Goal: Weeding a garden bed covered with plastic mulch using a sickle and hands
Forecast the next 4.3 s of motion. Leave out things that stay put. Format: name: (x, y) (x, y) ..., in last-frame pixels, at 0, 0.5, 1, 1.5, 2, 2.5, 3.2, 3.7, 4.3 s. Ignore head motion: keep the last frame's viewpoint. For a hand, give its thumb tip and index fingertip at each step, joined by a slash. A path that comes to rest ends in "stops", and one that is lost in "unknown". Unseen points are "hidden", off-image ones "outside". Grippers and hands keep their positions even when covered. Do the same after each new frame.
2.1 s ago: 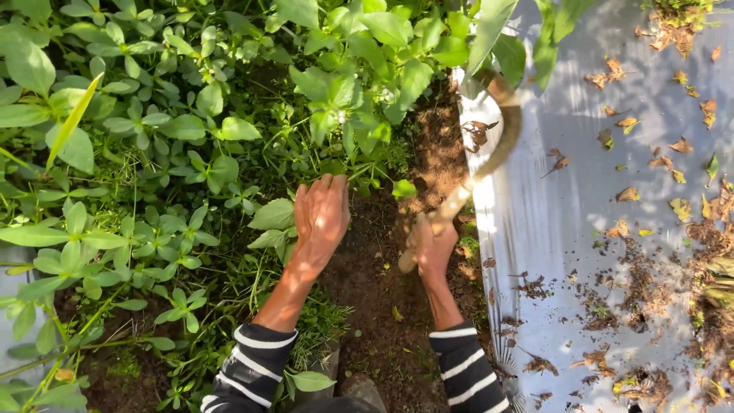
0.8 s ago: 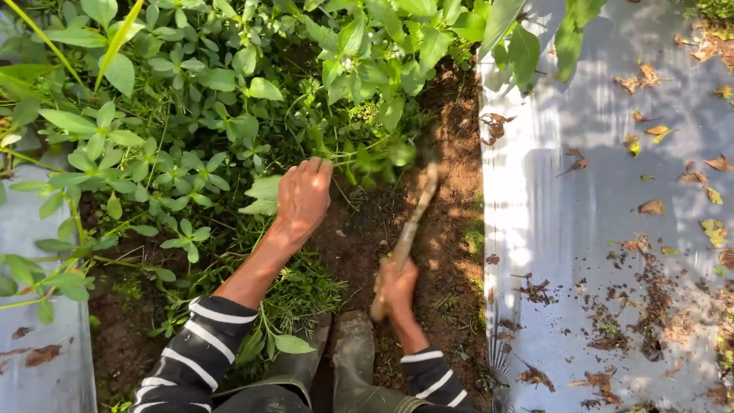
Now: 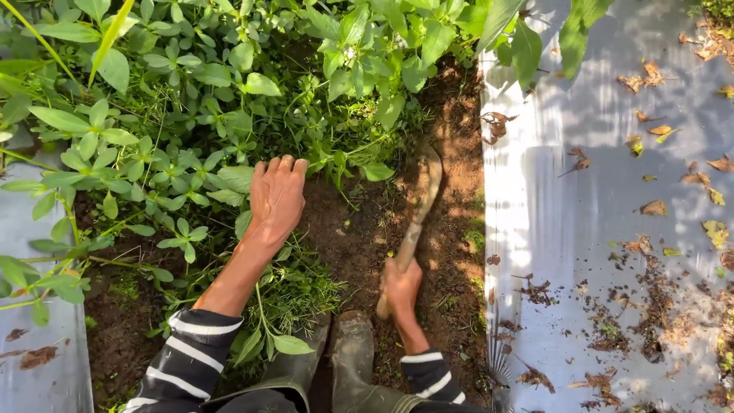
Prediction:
curved sickle with wooden handle: (417, 218) (454, 208) (477, 206) (418, 206) (424, 180) (455, 161) (427, 170) (437, 141) (406, 162)
leafy weed with small white flowers: (375, 52) (375, 52) (375, 52) (375, 52) (370, 46) (324, 112) (308, 127) stops
left hand: (292, 188)/(297, 173) (289, 193)/(297, 180) (286, 188)/(287, 179) (284, 191)/(290, 181) (282, 193)/(296, 182) (284, 201)/(294, 190) (276, 210)/(282, 188) (270, 211)/(284, 193) (265, 209)/(282, 191)
right hand: (389, 256)/(387, 259) (404, 242)/(402, 244) (411, 246)/(410, 248) (395, 241)/(392, 246) (396, 219)/(395, 218) (409, 204)/(407, 202) (392, 211)/(391, 212) (393, 185)/(395, 183) (383, 196)/(381, 199)

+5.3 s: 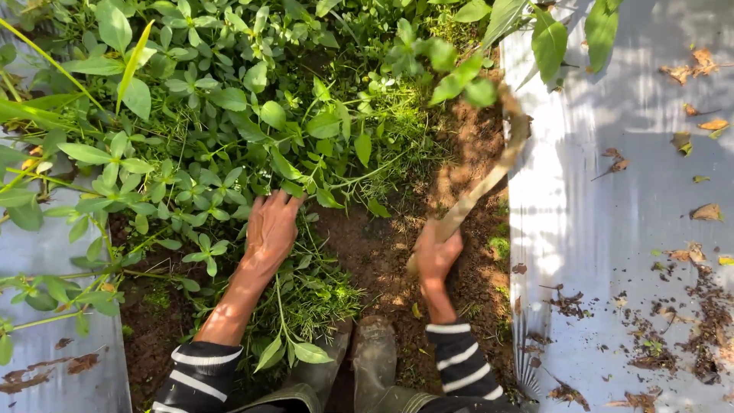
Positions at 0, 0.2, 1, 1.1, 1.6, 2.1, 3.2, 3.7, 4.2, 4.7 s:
curved sickle with wooden handle: (482, 188) (452, 174) (481, 179) (501, 165) (429, 157) (484, 152) (469, 144) (483, 136) (514, 107) (477, 67)
large broad-leaved weed: (539, 23) (539, 23) (539, 23) outside (369, 91) (363, 96) (341, 107) (330, 101) (331, 103) (329, 91)
left hand: (285, 220)/(301, 201) (287, 222)/(303, 202) (291, 219)/(304, 205) (296, 216)/(309, 205) (385, 116)/(404, 80) (360, 128)/(367, 105) (334, 148)/(335, 129) (321, 158)/(329, 134) stops
right hand: (426, 226)/(426, 227) (423, 220)/(423, 215) (423, 224)/(424, 220) (438, 196)/(443, 193) (415, 210)/(418, 201) (444, 202)/(444, 201) (435, 183)/(432, 186) (433, 188)/(431, 192) (445, 171)/(452, 157) (425, 151)/(428, 136)

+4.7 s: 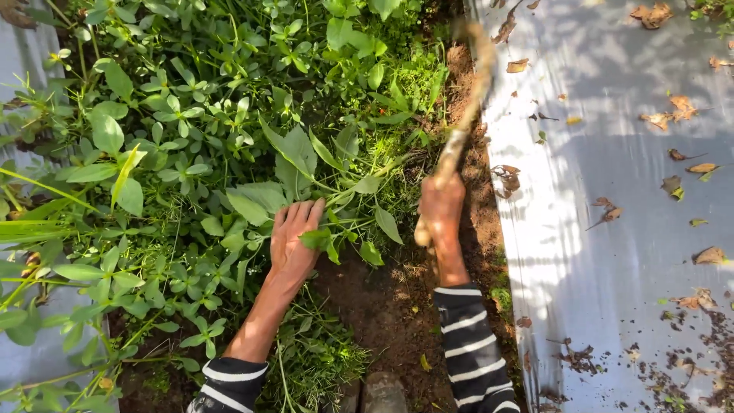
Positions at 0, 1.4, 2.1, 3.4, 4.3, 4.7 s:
curved sickle with wooden handle: (461, 130) (407, 225) (451, 217) (422, 200) (422, 191) (467, 249)
large broad-leaved weed: (312, 184) (300, 194) (295, 196) (282, 203) (283, 213) (282, 217)
left hand: (321, 224)/(319, 202) (310, 216)/(310, 202) (298, 219)/(306, 208) (271, 237)/(286, 224) (310, 260)/(326, 216) (364, 218)/(386, 175)
right hand: (417, 211)/(419, 196) (401, 275)/(405, 276) (422, 262)/(421, 267) (404, 244)/(402, 244) (405, 242)/(403, 245) (423, 300)/(422, 310)

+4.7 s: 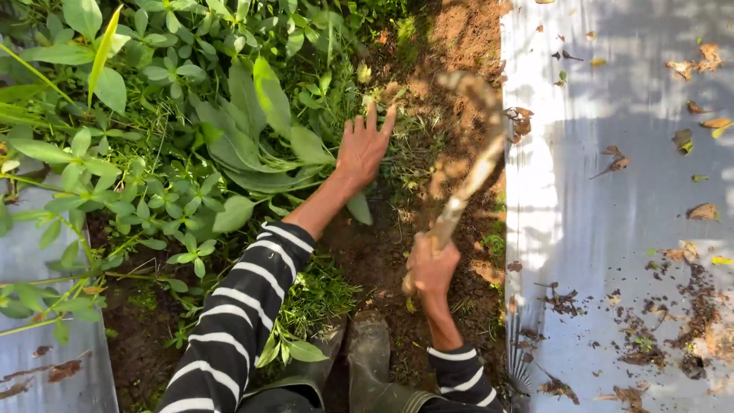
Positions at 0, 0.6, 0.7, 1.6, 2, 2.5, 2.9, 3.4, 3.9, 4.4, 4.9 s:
curved sickle with wooden handle: (468, 189) (450, 186) (448, 216) (483, 216) (498, 223) (435, 231) (425, 239) (415, 241) (451, 230) (460, 240) (439, 221)
large broad-leaved weed: (275, 147) (258, 151) (257, 155) (259, 182) (268, 189) (265, 193) (266, 188) (266, 190) (268, 182) (272, 173) (249, 189)
left hand: (363, 155)/(390, 109) (356, 151)/(368, 149) (353, 160)/(367, 158) (354, 228)/(359, 227) (364, 246)/(369, 246) (372, 234)/(385, 228) (370, 224)/(388, 216) (366, 218)/(376, 216) (371, 222)/(395, 213) (384, 222)/(407, 177) (345, 247)/(362, 204)
right hand: (418, 237)/(416, 247) (414, 231)/(410, 235) (407, 261)/(403, 263) (426, 258)/(424, 263) (430, 259)/(429, 264) (407, 276)/(406, 278) (403, 288)/(402, 297) (400, 291)/(403, 295) (420, 283)/(422, 288) (424, 287)/(421, 292) (422, 258)/(411, 270)

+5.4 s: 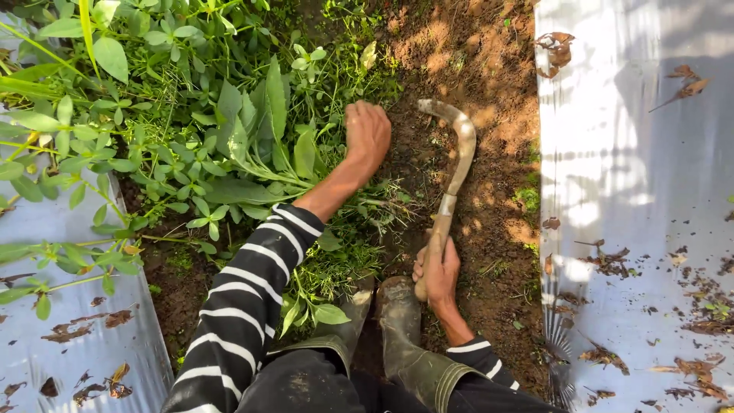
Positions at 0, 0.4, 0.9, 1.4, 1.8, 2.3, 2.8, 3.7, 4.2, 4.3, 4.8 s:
curved sickle with wooden handle: (453, 189) (435, 184) (417, 180) (440, 141) (451, 137) (424, 161) (419, 152) (409, 115) (397, 109) (399, 138) (410, 132)
large broad-leaved weed: (258, 155) (258, 155) (258, 155) (258, 174) stops
left hand: (375, 131)/(369, 117) (362, 122)/(361, 114) (312, 117)/(312, 119) (329, 184)/(328, 171) stops
right hand: (438, 236)/(426, 232) (426, 224)/(412, 241) (418, 225)/(410, 244) (422, 185)/(409, 206) (427, 186)/(413, 202) (414, 195)/(399, 221) (413, 190)/(399, 213) (400, 158)/(388, 176) (392, 162)/(383, 176) (396, 178)/(386, 194) (401, 171)/(389, 189)

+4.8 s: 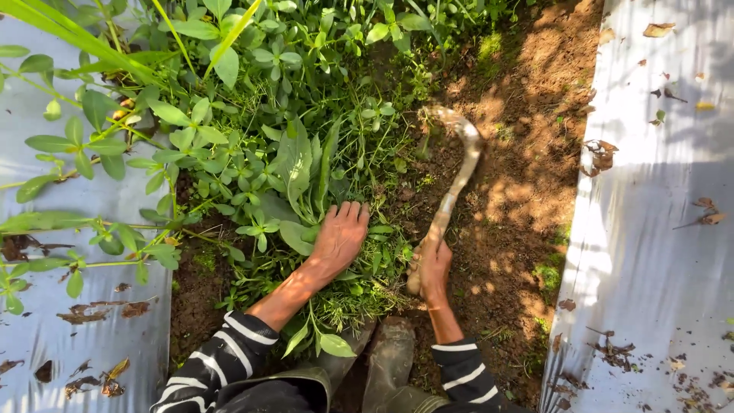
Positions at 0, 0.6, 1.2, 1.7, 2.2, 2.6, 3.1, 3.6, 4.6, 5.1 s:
curved sickle with wooden handle: (453, 193) (470, 150) (442, 174) (464, 171) (447, 180) (465, 157) (442, 198) (445, 197) (423, 225) (485, 155)
right hand: (437, 226)/(420, 239) (444, 193)/(432, 201) (427, 208)/(418, 217) (448, 203)/(435, 214) (436, 217)/(424, 226) (452, 187)/(438, 201) (437, 227)/(421, 245) (444, 227)/(429, 245) (418, 265)/(409, 282) (461, 198)/(446, 206)

